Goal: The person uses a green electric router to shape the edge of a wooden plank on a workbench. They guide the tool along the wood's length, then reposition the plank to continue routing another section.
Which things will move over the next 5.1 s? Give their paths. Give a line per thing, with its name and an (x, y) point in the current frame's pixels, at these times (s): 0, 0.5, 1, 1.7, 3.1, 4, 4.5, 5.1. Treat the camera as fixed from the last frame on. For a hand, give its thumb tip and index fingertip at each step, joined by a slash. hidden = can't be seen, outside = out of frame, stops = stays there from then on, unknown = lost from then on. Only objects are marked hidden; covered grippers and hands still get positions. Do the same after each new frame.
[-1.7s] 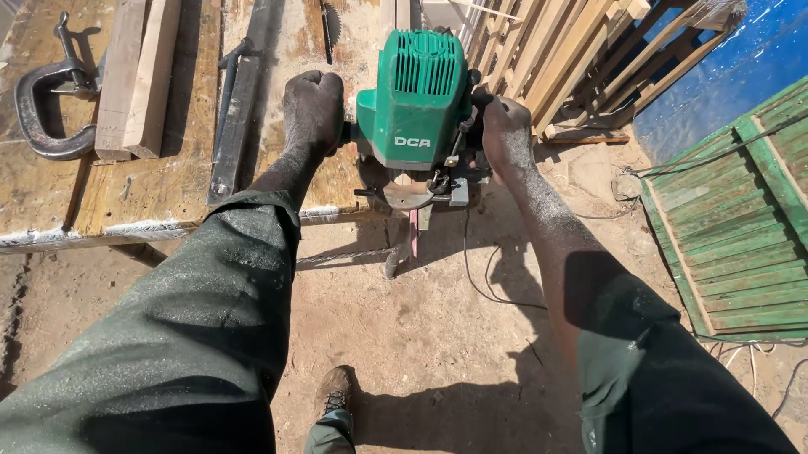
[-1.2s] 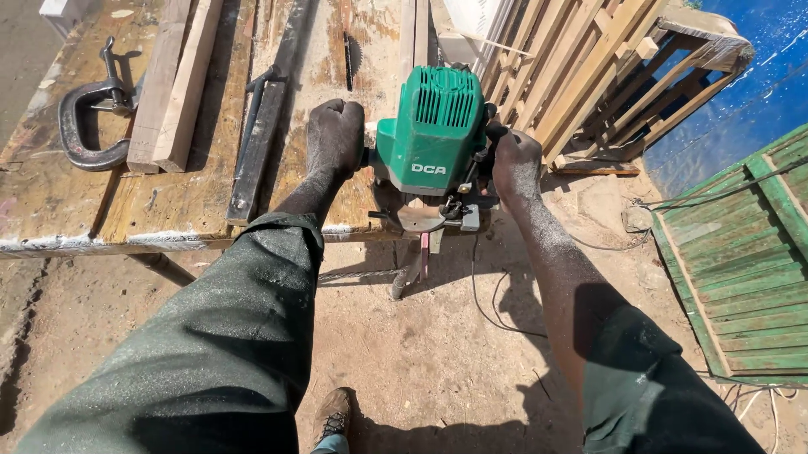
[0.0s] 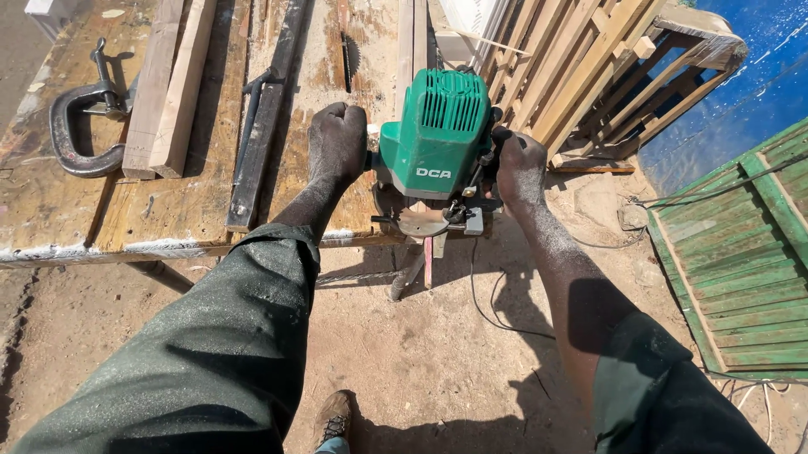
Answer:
right hand: (502, 123)/(503, 158) (505, 121)/(505, 157) (503, 123)/(505, 158) (505, 122)/(503, 157) (505, 131)/(504, 162) (506, 141)/(506, 174) (508, 143)/(507, 174) (511, 133)/(508, 169)

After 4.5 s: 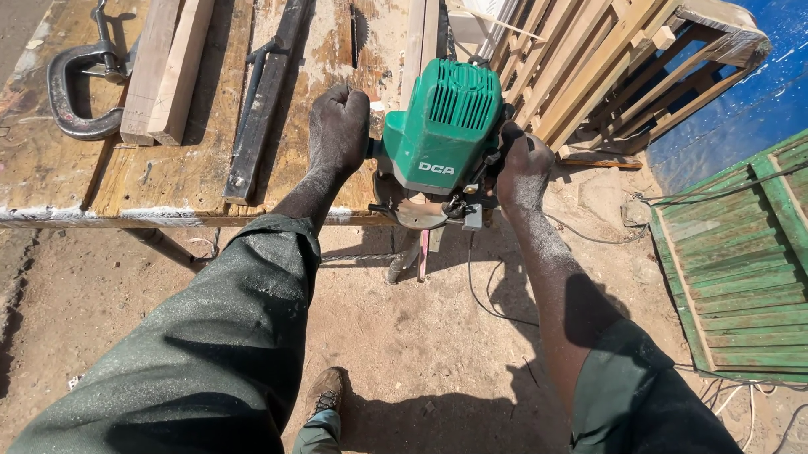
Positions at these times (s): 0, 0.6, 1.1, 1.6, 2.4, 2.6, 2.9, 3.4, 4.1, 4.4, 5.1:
green electric router: (439, 145) (438, 141) (439, 147) (438, 139) (438, 134) (439, 132) (442, 131) (441, 126) (443, 121) stops
left hand: (356, 95)/(358, 118) (356, 92)/(359, 114) (355, 93)/(358, 115) (354, 95)/(342, 114) (355, 84)/(357, 109) (353, 80)/(358, 105) (356, 74)/(359, 103) (358, 77)/(363, 104) (355, 69)/(361, 94) stops
right hand: (514, 125)/(510, 158) (518, 116)/(512, 152) (515, 121)/(514, 155) (512, 119)/(522, 154) (517, 109)/(510, 148) (514, 108)/(509, 146) (519, 107)/(511, 143) (512, 108)/(500, 139) (519, 105)/(512, 131) (512, 102)/(504, 132) (513, 99)/(506, 132)

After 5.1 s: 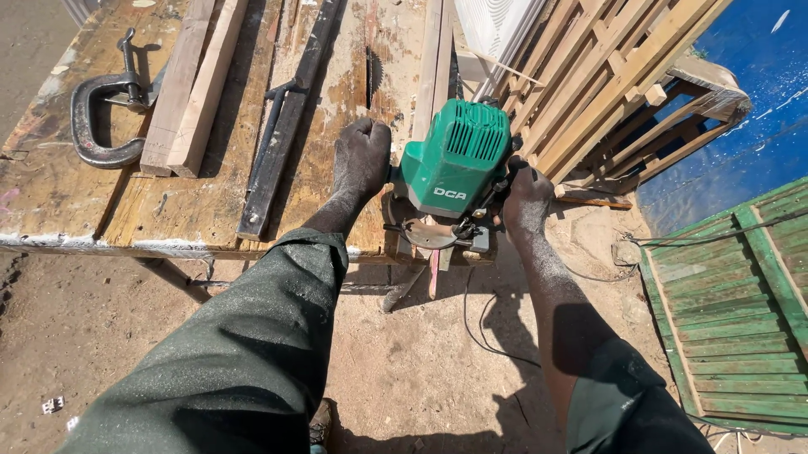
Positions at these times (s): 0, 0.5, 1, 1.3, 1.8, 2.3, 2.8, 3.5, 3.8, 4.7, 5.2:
green electric router: (454, 173) (454, 190) (451, 192) (453, 189) (454, 187) (460, 184) (458, 177) (452, 177) (454, 180) (456, 192) (456, 184)
left hand: (378, 128)/(380, 150) (377, 139)/(378, 162) (374, 140)/(376, 164) (374, 140)/(376, 163) (376, 136)/(381, 159) (381, 135)/(378, 155) (381, 131)/(381, 154) (382, 135)/(383, 155) stops
right hand: (518, 161)/(510, 190) (523, 173)/(515, 203) (520, 173)/(515, 205) (524, 176)/(516, 204) (525, 178)/(519, 203) (527, 168)/(528, 193) (520, 162)/(518, 192) (512, 157)/(511, 189) (516, 164)/(504, 191) (523, 179)/(521, 204) (521, 172)/(515, 195)

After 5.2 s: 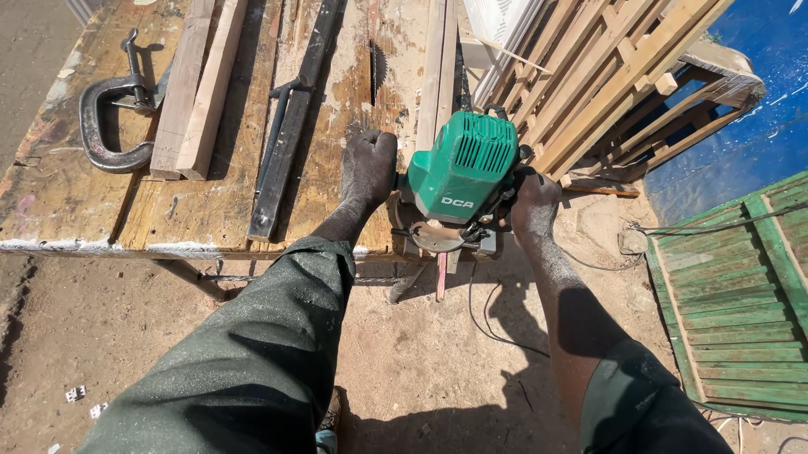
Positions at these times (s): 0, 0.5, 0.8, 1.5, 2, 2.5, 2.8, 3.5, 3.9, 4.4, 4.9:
green electric router: (461, 183) (463, 178) (467, 190) (462, 190) (463, 182) (466, 180) (478, 179) (483, 186) (480, 188) (477, 186) (473, 178)
right hand: (527, 168)/(520, 192) (527, 163)/(521, 190) (536, 177)/(527, 201) (531, 180)/(522, 199) (529, 172)/(522, 191) (532, 171)/(524, 187) (540, 171)/(532, 180) (561, 174)/(551, 183) (560, 184)/(547, 187) (556, 183)/(546, 189) (541, 173)/(531, 182)

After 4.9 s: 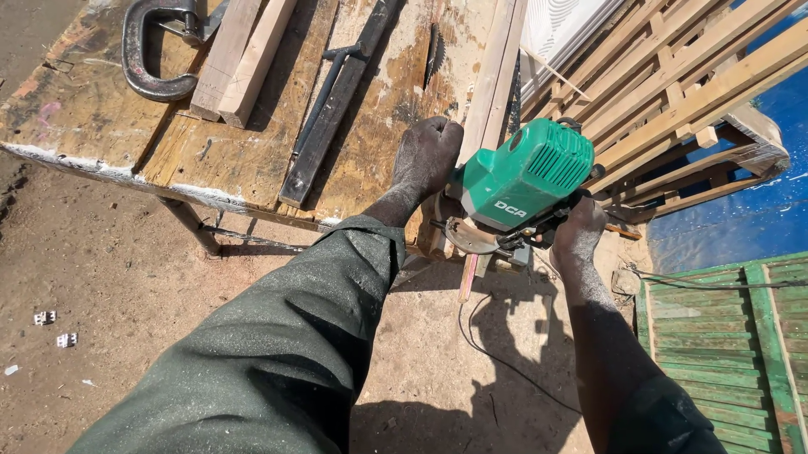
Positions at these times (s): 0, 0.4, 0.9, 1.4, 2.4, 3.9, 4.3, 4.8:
green electric router: (518, 189) (521, 185) (536, 187) (535, 195) (526, 187) (533, 193) (531, 182) (540, 175)
left hand: (455, 128)/(453, 151) (457, 122)/(455, 146) (462, 124)/(462, 148) (462, 130)/(462, 154) (457, 123)/(458, 147) (461, 128)/(463, 153) (465, 120)/(464, 143) (468, 115)/(467, 141)
right hand: (580, 199)/(567, 206) (580, 196)/(568, 200) (600, 194)/(587, 199) (599, 201)/(588, 207) (587, 196)/(573, 198) (598, 203)/(586, 208) (595, 194)/(583, 197) (601, 183)/(594, 182)

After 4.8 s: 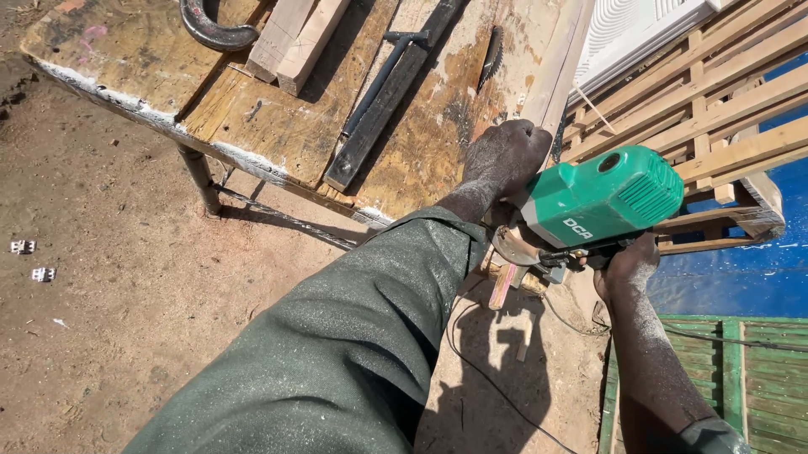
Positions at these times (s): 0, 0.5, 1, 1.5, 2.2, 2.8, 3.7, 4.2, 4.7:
green electric router: (588, 206) (587, 214) (578, 219) (572, 212) (574, 223) (573, 211) (572, 221) (573, 210) (571, 221)
left hand: (542, 132)/(530, 157) (543, 137)/(530, 163) (534, 144)/(523, 168) (532, 133)/(522, 156) (534, 146)/(523, 170) (531, 137)/(522, 161) (531, 144)/(523, 166) (534, 135)/(523, 159) (533, 143)/(524, 167)
right hand: (639, 224)/(631, 221) (638, 233)/(627, 234) (625, 241)/(614, 240) (623, 238)/(611, 236) (626, 247)/(615, 244) (627, 244)/(618, 242) (622, 244)/(613, 241) (624, 237)/(615, 233) (620, 251)/(612, 246)

